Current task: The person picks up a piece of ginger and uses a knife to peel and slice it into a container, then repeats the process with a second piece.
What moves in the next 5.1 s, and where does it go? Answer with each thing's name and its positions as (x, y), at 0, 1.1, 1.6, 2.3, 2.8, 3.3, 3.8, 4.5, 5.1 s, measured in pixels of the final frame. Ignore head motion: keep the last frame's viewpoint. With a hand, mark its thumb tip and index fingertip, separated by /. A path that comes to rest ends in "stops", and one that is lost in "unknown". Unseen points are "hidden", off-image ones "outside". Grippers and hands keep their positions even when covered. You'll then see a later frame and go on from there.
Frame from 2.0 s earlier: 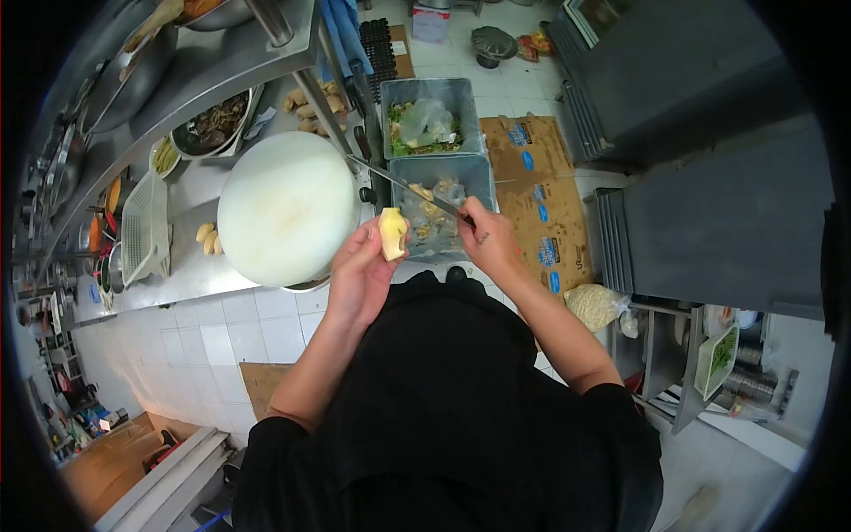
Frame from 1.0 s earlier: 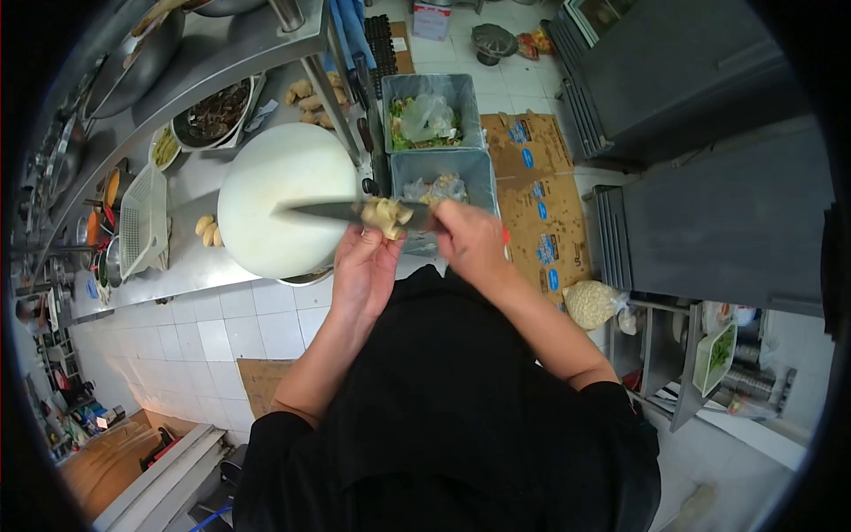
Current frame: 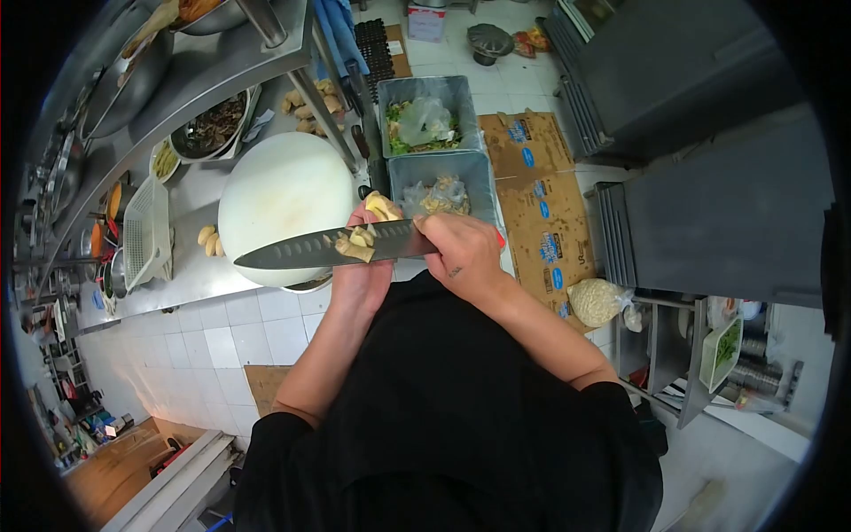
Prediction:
chef's knife with red handle: (372, 243) (388, 219) (401, 204) (383, 224) (393, 207) (373, 240) (375, 244) (454, 192) (458, 207)
peeled yellow ginger piece: (382, 210) (395, 225) (389, 225) (383, 226) (389, 227) (383, 212) (384, 218) (386, 221) (420, 248)
left hand: (361, 212)/(376, 198) (380, 224)/(386, 207) (373, 219)/(384, 202) (360, 216)/(374, 202) (366, 220)/(378, 202) (362, 221)/(381, 210) (369, 233)/(376, 215) (375, 219)/(378, 199) (418, 255)/(423, 212)
right hand: (432, 240)/(426, 223) (441, 232)/(443, 224) (451, 225)/(452, 216) (440, 230)/(435, 218) (445, 221)/(443, 213) (435, 237)/(428, 222) (437, 239)/(436, 231) (472, 230)/(482, 231) (478, 235)/(488, 219)

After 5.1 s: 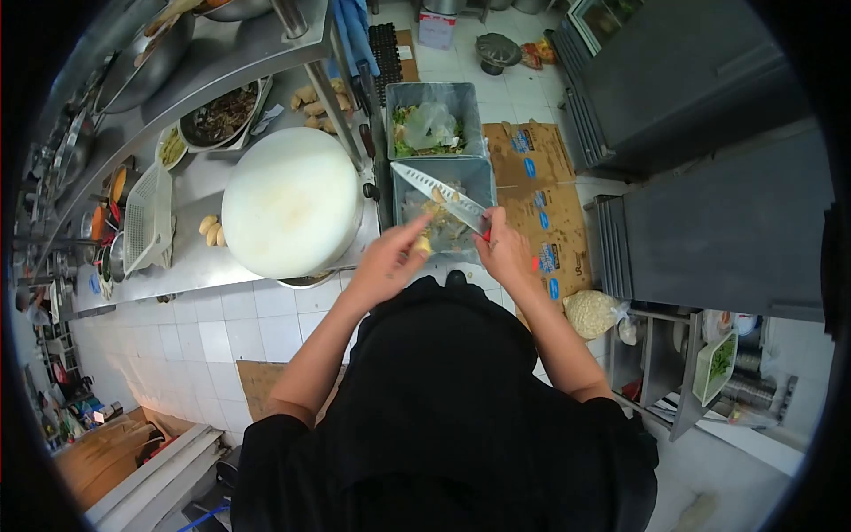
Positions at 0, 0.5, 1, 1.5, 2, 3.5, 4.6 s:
chef's knife with red handle: (460, 209) (519, 238) (534, 243) (536, 238) (465, 242) (447, 251) (389, 256)
peeled yellow ginger piece: (422, 246) (432, 222) (441, 200) (449, 181) (384, 155) (364, 167) (320, 200)
left hand: (420, 253)/(427, 210) (456, 242)/(489, 205) (481, 247)/(521, 218) (443, 179)/(448, 163) (366, 148)/(386, 126) (349, 159)/(362, 135) (318, 196)/(320, 184)
right hand: (479, 237)/(490, 222) (533, 271)/(546, 261) (545, 277)/(558, 269) (544, 276)/(549, 269) (495, 283)/(505, 289) (481, 290)/(495, 293) (397, 260)/(404, 270)

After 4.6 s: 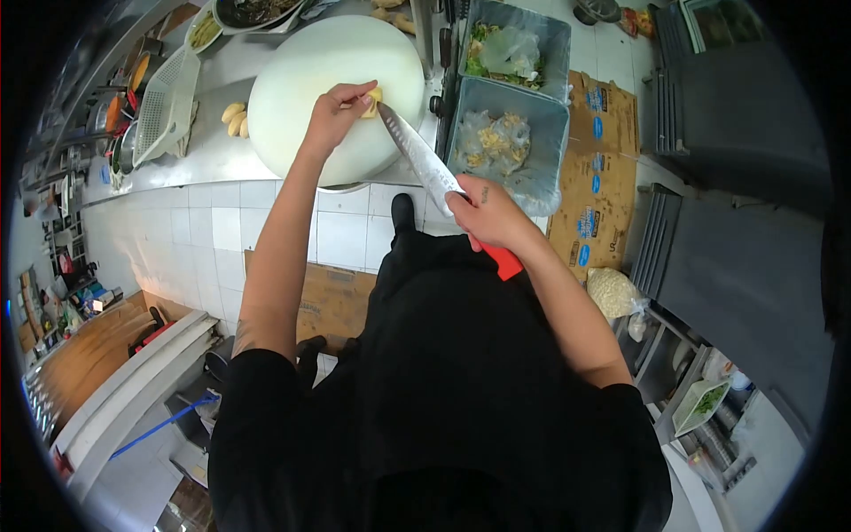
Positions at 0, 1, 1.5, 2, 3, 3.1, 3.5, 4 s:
chef's knife with red handle: (443, 189) (437, 186) (435, 188) (470, 183) (438, 176) stops
left hand: (370, 98)/(376, 84) (371, 97)/(376, 86) (370, 98)/(377, 86) (361, 103)/(366, 89) (361, 107)/(360, 100) stops
right hand: (452, 197)/(456, 209) (443, 194)/(446, 207) (441, 195)/(440, 208) (477, 195)/(475, 208) (449, 188)/(450, 201) (448, 188)/(449, 201) (447, 187)/(448, 201) (445, 183)/(444, 197)

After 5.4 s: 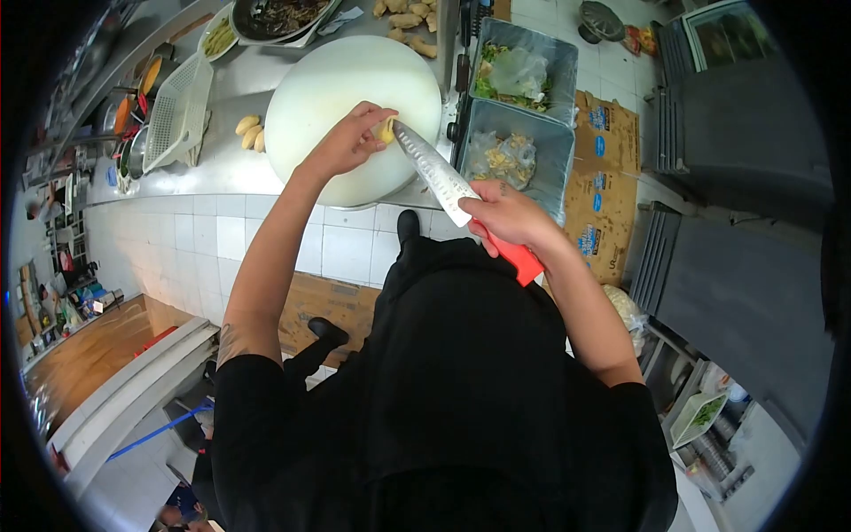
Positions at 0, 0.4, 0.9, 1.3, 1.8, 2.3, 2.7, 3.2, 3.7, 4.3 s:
chef's knife with red handle: (457, 198) (458, 201) (451, 203) (458, 200) (513, 209) (555, 235) (573, 240) (579, 240) (574, 228) (563, 234)
left hand: (377, 145)/(398, 116) (381, 146)/(398, 116) (382, 146)/(397, 116) (382, 146)/(397, 115) (393, 134)/(395, 108) (409, 101)/(410, 90) (412, 117)/(402, 95) (378, 117)/(369, 113) (385, 132)/(380, 117) (384, 149)/(369, 123)
right hand: (462, 205)/(464, 217) (465, 212)/(464, 223) (459, 211)/(457, 224) (469, 204)/(466, 217) (527, 220)/(531, 235) (560, 248)/(551, 247) (572, 250)/(568, 253) (578, 252)/(573, 255) (572, 241)/(567, 247) (560, 246)/(557, 254)

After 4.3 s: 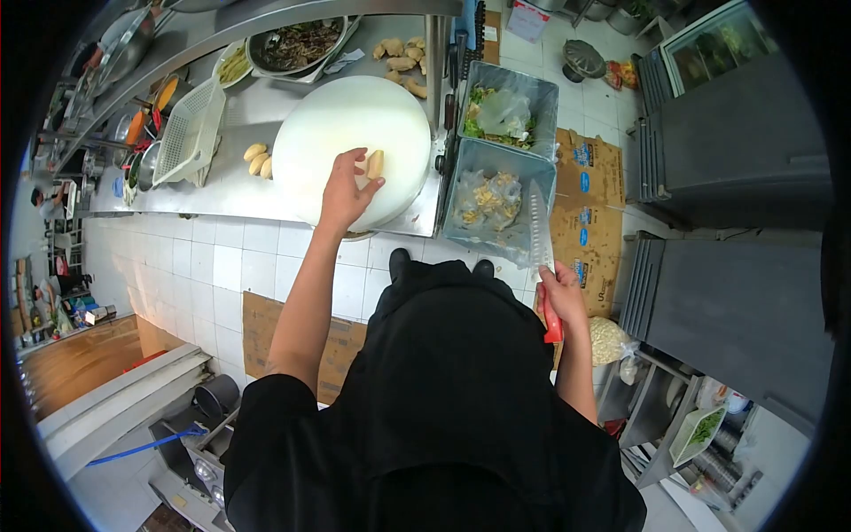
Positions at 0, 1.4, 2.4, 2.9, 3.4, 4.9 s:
chef's knife with red handle: (543, 255) (542, 257) (555, 245) (549, 216) (480, 188) (497, 196)
peeled yellow ginger piece: (375, 165) (346, 159) (346, 152) (411, 153) (501, 150) (521, 161)
left hand: (378, 179)/(366, 155) (332, 160)/(337, 152) (352, 158)/(342, 144) (396, 146)/(410, 139) (478, 142)/(505, 147) (488, 155)/(514, 159)
right hand: (540, 266)/(538, 274) (540, 265)/(538, 273) (548, 268)/(549, 251) (549, 244)/(560, 214) (554, 206)/(555, 193) (568, 219)/(579, 215)

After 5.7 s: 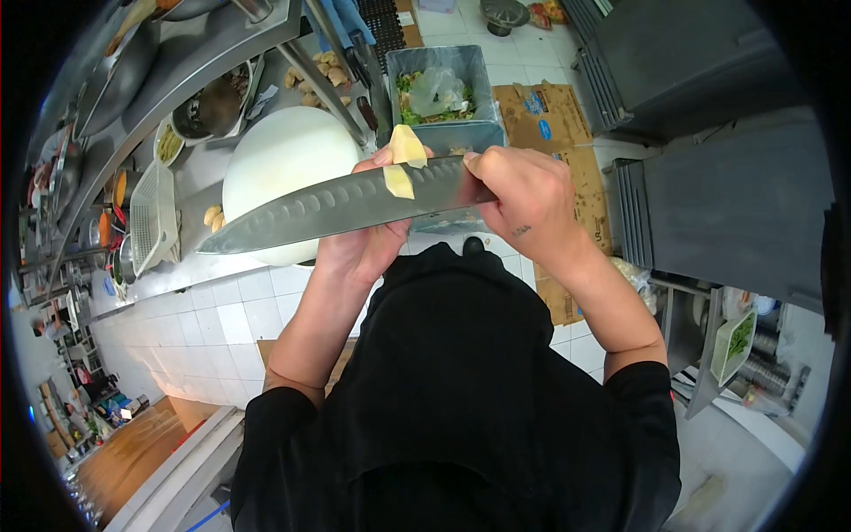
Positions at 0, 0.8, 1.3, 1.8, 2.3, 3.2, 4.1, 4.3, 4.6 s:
chef's knife with red handle: (396, 192) (536, 161) (495, 212) (474, 220) (460, 200) (561, 186) (492, 268) (477, 243) (487, 201)
peeled yellow ginger piece: (406, 146) (234, 219) (202, 240) (209, 243) stops
left hand: (372, 154)/(409, 143) (232, 221)/(227, 212) (209, 239)/(193, 234) (248, 283)/(225, 277) (414, 208)/(384, 146) (299, 162)/(300, 153) (312, 72)/(319, 66) (303, 70)/(308, 63) (271, 116)/(277, 101)
right hand: (482, 185)/(485, 179) (546, 186)/(554, 191) (500, 233)/(511, 241) (482, 249)/(493, 247) (477, 230)/(499, 218) (579, 220)/(598, 214) (487, 302)/(508, 302) (480, 278)/(500, 276) (502, 234)/(515, 228)

